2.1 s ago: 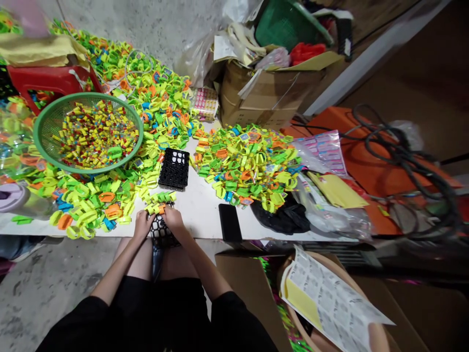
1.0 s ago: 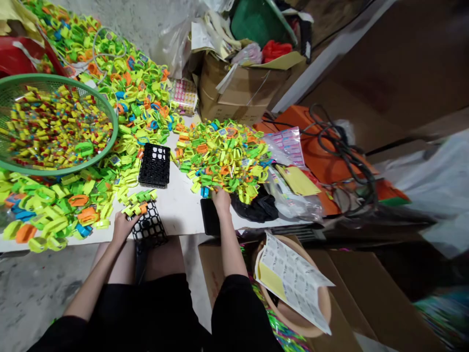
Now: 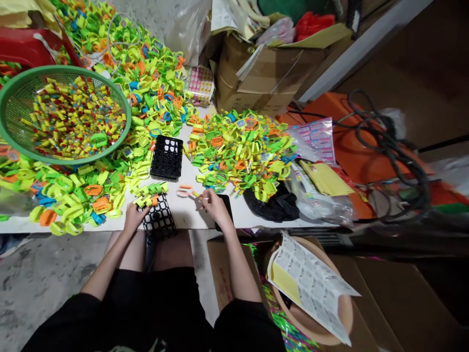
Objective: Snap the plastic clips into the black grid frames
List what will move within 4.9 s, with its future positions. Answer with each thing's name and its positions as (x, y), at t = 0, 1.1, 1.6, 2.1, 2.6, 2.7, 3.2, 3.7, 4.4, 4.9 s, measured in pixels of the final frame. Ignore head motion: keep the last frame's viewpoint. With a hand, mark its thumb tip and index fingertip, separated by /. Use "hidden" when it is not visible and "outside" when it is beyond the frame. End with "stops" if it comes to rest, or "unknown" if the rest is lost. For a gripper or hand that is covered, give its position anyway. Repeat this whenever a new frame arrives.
orange plastic clip: (186, 191) (164, 203) (161, 201) (159, 200) stops
right hand: (200, 198)/(200, 197) (159, 202)/(160, 201) unknown

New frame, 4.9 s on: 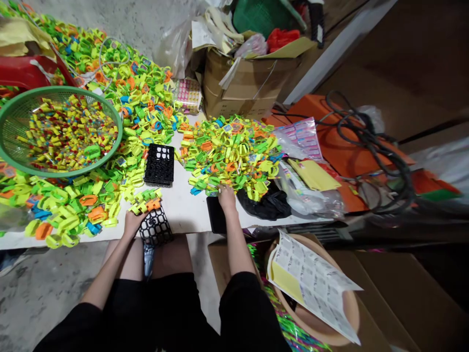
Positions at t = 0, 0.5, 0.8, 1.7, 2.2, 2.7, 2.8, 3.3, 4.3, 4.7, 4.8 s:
green plastic clip: hidden hidden (180, 197) (180, 197) (180, 197) (179, 205) (182, 205) (155, 223) (141, 222) (142, 217) (142, 218)
lime green plastic clip: hidden (224, 181) (204, 192) (165, 203) (165, 203) (167, 205) (167, 204) (168, 206) (166, 205) (167, 200) (167, 201)
left hand: (149, 210)/(146, 205) (149, 211)/(146, 206) (149, 211)/(146, 206) (148, 211)/(146, 206) (147, 212)/(145, 210) (139, 223)/(134, 213) (141, 226)/(136, 216) (148, 232)/(142, 221) (142, 227)/(140, 220) stops
right hand: (221, 192)/(215, 187) (219, 187)/(218, 184) (201, 185)/(202, 189) (159, 205)/(158, 205) (164, 205)/(158, 203) (184, 198)/(179, 197) (186, 204)/(181, 200) (145, 227)/(145, 225) (144, 227)/(140, 226) (197, 197)/(191, 191) (201, 193)/(194, 186)

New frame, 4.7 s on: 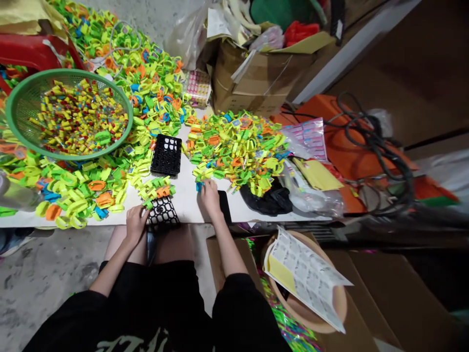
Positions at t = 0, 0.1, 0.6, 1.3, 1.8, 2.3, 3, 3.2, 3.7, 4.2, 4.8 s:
green plastic clip: hidden hidden hidden (184, 203) (163, 209) (160, 207) (155, 203) stops
blue plastic clip: (199, 186) (199, 186) (199, 186) (199, 186) (199, 186) (199, 186) (199, 186) (201, 185) (197, 198) (169, 207) (163, 206)
right hand: (202, 188)/(196, 182) (206, 184)/(199, 177) (212, 177)/(211, 175) (171, 205)/(170, 204) (155, 210)/(155, 210) unknown

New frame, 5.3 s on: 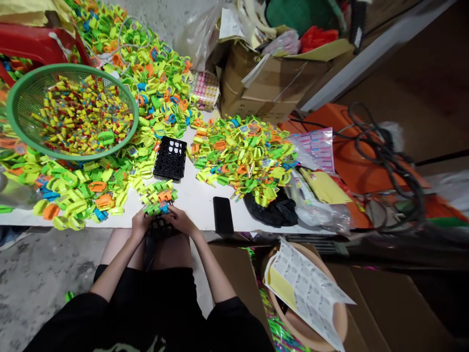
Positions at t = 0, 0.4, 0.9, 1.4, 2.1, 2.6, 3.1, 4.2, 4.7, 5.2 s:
yellow plastic clip: (204, 177) (204, 177) (204, 177) (204, 178) (177, 208) (173, 206) (171, 205) hidden (169, 202) (169, 202)
left hand: (152, 214)/(152, 213) (152, 215)/(151, 211) (152, 215)/(151, 215) (152, 214)/(150, 217) (152, 214)/(150, 218) (160, 218)/(151, 209) (168, 209)/(165, 202) (178, 203)/(176, 185) unknown
right hand: (163, 216)/(159, 211) (162, 208)/(160, 209) (165, 205)/(161, 210) (207, 186)/(207, 184) (168, 209)/(169, 208) (168, 207)/(164, 205) (168, 207)/(163, 205) (170, 205)/(166, 199) unknown

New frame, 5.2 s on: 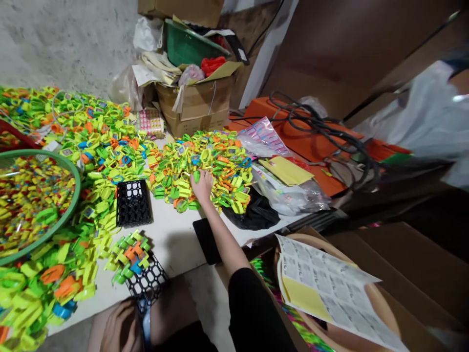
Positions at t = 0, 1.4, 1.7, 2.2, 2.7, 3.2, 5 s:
orange plastic clip: (133, 251) (137, 251) (137, 254) (140, 252) (140, 251) (144, 248) (147, 251)
green plastic clip: (119, 277) (123, 276) (121, 283) (124, 278) (126, 277) (130, 275) (134, 277)
green plastic clip: (128, 272) (131, 270) (128, 278) (132, 273) (133, 272) (137, 271) (141, 271)
blue plastic clip: (136, 267) (139, 267) (138, 273) (141, 268) (141, 267) (146, 264) (150, 265)
yellow plastic clip: (144, 262) (149, 261) (148, 265) (151, 261) (150, 260) (155, 258) (160, 257)
yellow plastic clip: hidden hidden (171, 255) (160, 256) (156, 256) (161, 256) (164, 253)
left hand: (131, 328)/(134, 312) (147, 311)/(143, 288) (147, 311)/(143, 287) (147, 311)/(143, 287) (147, 310)/(141, 290) (140, 284)/(131, 281) (139, 281)/(138, 282)

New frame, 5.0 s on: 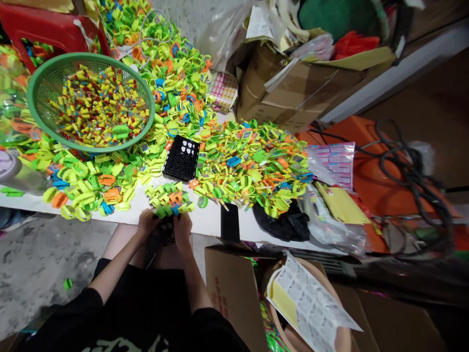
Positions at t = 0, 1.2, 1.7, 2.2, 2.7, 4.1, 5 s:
black grid frame: (166, 217) hidden hidden (166, 228) (172, 217) (170, 211) (175, 210)
yellow-green plastic clip: hidden hidden hidden hidden hidden (188, 216) (168, 217)

